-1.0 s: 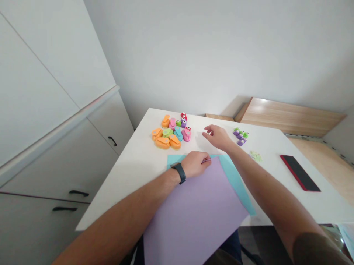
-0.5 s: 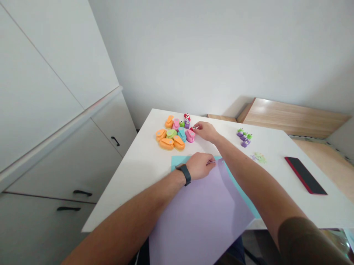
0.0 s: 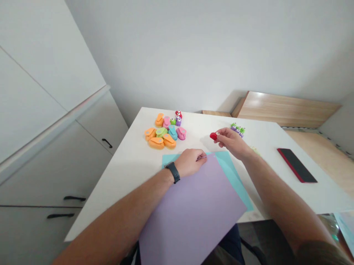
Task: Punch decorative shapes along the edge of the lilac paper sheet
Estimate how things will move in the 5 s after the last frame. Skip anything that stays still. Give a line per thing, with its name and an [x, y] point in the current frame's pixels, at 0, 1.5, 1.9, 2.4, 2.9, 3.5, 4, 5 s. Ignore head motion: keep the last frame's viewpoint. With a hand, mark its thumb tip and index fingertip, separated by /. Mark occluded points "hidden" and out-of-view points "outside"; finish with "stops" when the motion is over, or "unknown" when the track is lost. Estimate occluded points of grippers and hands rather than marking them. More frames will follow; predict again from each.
lilac paper sheet: [192, 209] [199, 198] [205, 196] [210, 205] stops
red googly-eyed craft punch: [213, 136] [224, 144] [232, 138] [224, 142] [221, 146] [219, 149] stops
left hand: [207, 159]/[206, 162] [206, 149]/[203, 151] [200, 147]/[198, 148] [210, 153]/[207, 154] [212, 155]/[210, 155] stops
right hand: [215, 135]/[216, 135] [223, 149]/[223, 144] [229, 142]/[232, 136] [221, 147]/[225, 140] [218, 152]/[219, 144] [216, 155]/[213, 147] [217, 154]/[213, 149] [218, 155]/[215, 153]

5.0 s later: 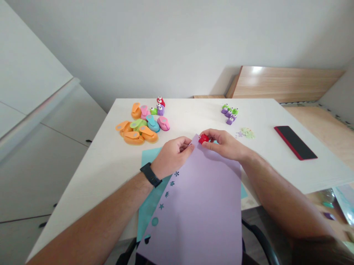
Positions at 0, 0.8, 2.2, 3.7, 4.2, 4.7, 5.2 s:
red googly-eyed craft punch: [204, 138] [205, 139] [200, 144] [204, 138] stops
left hand: [197, 146]/[196, 148] [196, 147]/[196, 148] [205, 151]/[194, 150] [198, 145]/[194, 153] stops

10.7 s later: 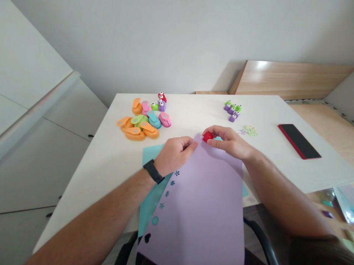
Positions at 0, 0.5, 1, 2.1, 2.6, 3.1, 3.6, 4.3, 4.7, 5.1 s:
red googly-eyed craft punch: [208, 137] [210, 134] [211, 132] [219, 126] [214, 130] [205, 136] [203, 137] stops
left hand: [198, 143]/[194, 153] [198, 142]/[193, 152] [197, 143]/[192, 152] [196, 143]/[188, 152] [195, 142]/[193, 135] [198, 142]/[199, 141] stops
right hand: [208, 142]/[204, 138] [210, 139]/[207, 137] [212, 131]/[208, 131] [222, 118]/[214, 128] [216, 122]/[208, 132] [207, 128]/[202, 140] [205, 129]/[198, 141] [204, 131]/[202, 142] stops

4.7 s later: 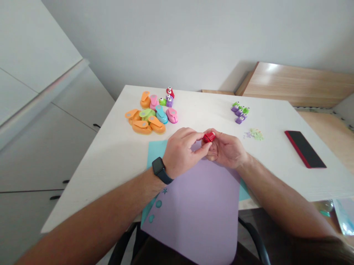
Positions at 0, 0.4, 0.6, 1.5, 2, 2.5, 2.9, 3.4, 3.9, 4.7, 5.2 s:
right hand: [211, 132]/[209, 139] [212, 132]/[210, 139] [210, 131]/[208, 140] [206, 142]/[211, 147] [205, 143]/[210, 149] [205, 143]/[208, 149] [205, 143]/[206, 149] [205, 145]/[209, 151] [206, 144]/[212, 150] [205, 146]/[212, 151] [206, 147]/[212, 152]

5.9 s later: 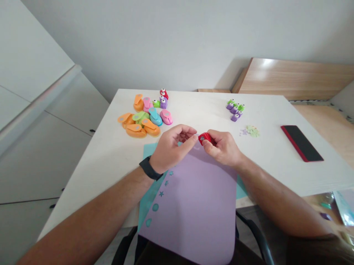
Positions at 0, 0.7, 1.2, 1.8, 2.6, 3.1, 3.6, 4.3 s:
left hand: [198, 138]/[198, 134] [197, 140]/[198, 140] [195, 141]/[196, 142] [195, 141]/[196, 139] [194, 141]/[195, 141] [193, 140]/[194, 140] [195, 139]/[195, 140] [203, 121]/[199, 123]
right hand: [202, 142]/[211, 147] [200, 142]/[209, 146] [198, 143]/[209, 147] [199, 142]/[208, 147] [198, 143]/[207, 147] [197, 142]/[205, 145] [200, 139]/[205, 143] [200, 143]/[204, 142]

